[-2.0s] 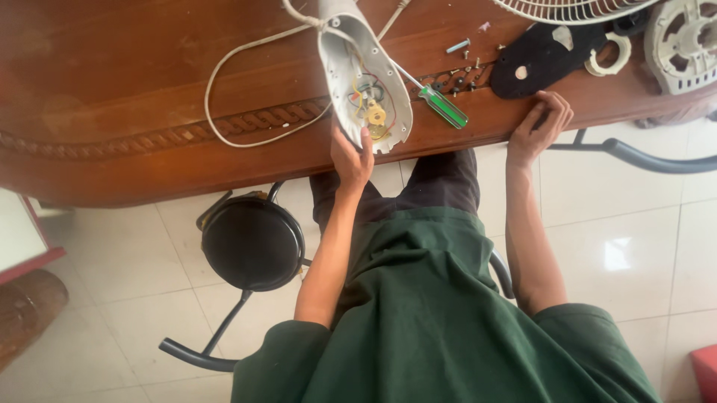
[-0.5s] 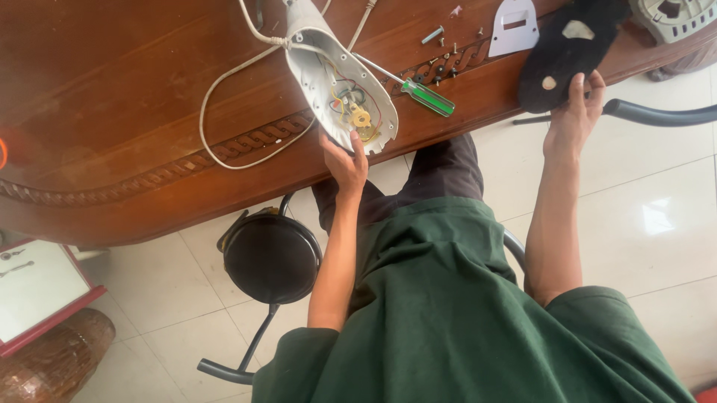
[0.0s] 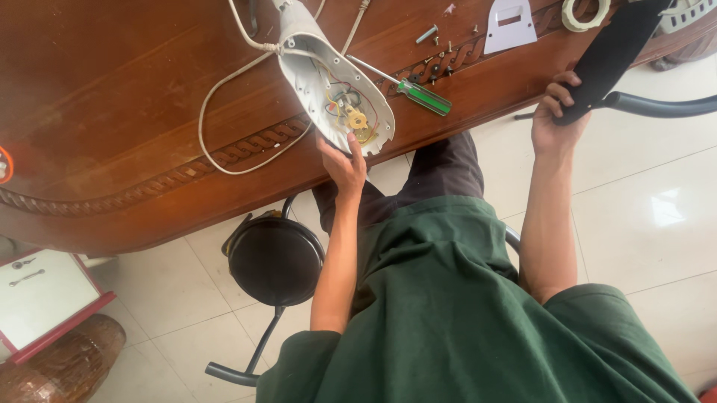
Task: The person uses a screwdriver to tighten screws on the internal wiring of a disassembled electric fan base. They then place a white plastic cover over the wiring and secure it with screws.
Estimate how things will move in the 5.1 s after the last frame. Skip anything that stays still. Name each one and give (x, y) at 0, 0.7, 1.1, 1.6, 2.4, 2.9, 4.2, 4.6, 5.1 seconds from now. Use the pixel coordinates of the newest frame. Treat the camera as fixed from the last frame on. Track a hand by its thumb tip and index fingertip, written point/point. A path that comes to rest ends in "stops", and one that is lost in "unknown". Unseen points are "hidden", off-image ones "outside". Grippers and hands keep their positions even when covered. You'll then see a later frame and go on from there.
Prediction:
black oval base plate: (608, 56) (574, 38) (578, 28) (575, 33) stops
white slotted plastic cover: (510, 25) (510, 25) (510, 25) (508, 20) (508, 32) (522, 39) (372, 139) stops
left hand: (352, 135)/(321, 125) (352, 134)/(322, 125) (352, 133)/(321, 123) (351, 134)/(319, 123) (356, 135)/(321, 121) (357, 134)/(321, 120) (352, 153)/(355, 147) (350, 153)/(352, 149) (369, 172)/(365, 166)
right hand: (586, 83)/(577, 64) (585, 61)/(610, 39) (517, 61)/(547, 26) (485, 51)/(522, 3) (494, 49)/(524, 6) (513, 63)/(541, 33) (394, 151)/(391, 139) (391, 152)/(389, 143) (400, 148)/(387, 135)

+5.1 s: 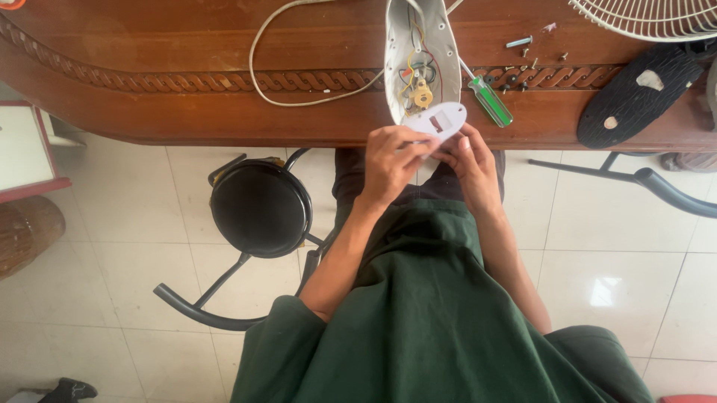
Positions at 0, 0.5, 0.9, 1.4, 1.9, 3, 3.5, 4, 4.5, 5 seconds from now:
white slotted plastic cover: (437, 123) (442, 131) (440, 118) (422, 24) (413, 15) (420, 14) (423, 17) stops
left hand: (427, 152)/(430, 144) (449, 172)/(435, 125) (407, 113)/(378, 75) (393, 33)/outside (404, 20)/outside (397, 13)/outside (406, 12)/outside stops
right hand: (463, 140)/(452, 123) (468, 138)/(457, 125) (462, 120)/(464, 108) (445, 21)/(449, 9) (432, 9)/outside (438, 8)/outside (444, 17)/outside (572, 58)/(577, 48) (555, 57)/(565, 52) (555, 61)/(562, 58)

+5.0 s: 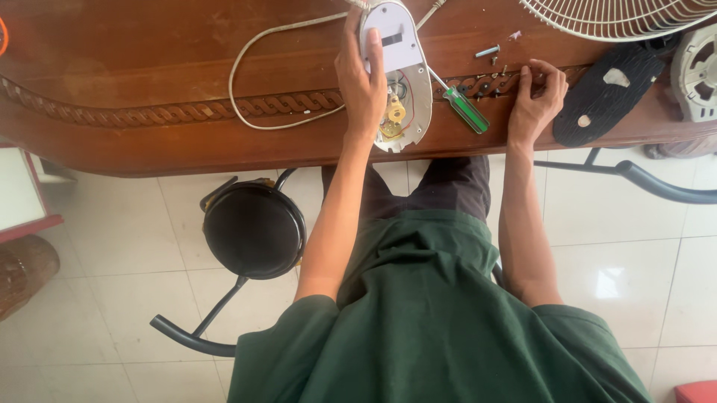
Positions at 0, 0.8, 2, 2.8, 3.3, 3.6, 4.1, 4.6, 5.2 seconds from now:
small metal screw: hidden hidden hidden hidden hidden hidden (500, 70) (501, 71) (516, 50)
right hand: (525, 68)/(531, 65) (505, 73)/(513, 67) (500, 75)/(506, 73) (498, 76)/(504, 69) (498, 74)/(503, 71) (496, 78)/(502, 75) (500, 76)/(507, 67) (503, 76)/(508, 75) (519, 63)/(522, 47)

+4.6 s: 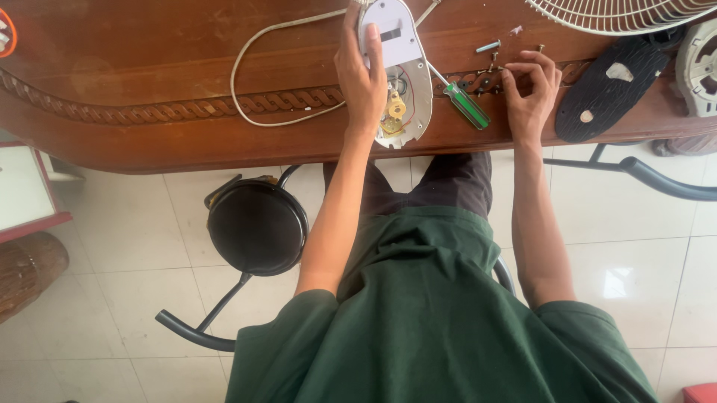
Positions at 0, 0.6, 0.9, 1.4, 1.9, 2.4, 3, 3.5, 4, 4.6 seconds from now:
small metal screw: (503, 68) (518, 47) (425, 29) (383, 3) (383, 5) (388, 4) (392, 2) stops
right hand: (505, 74)/(510, 73) (520, 60)/(524, 44) (433, 38)/(442, 20) (382, 11)/(392, 2) (382, 14)/(390, 7) (385, 11)/(396, 0) (396, 8)/outside (396, 7)/(401, 2) (390, 5)/(398, 2) (388, 4)/outside

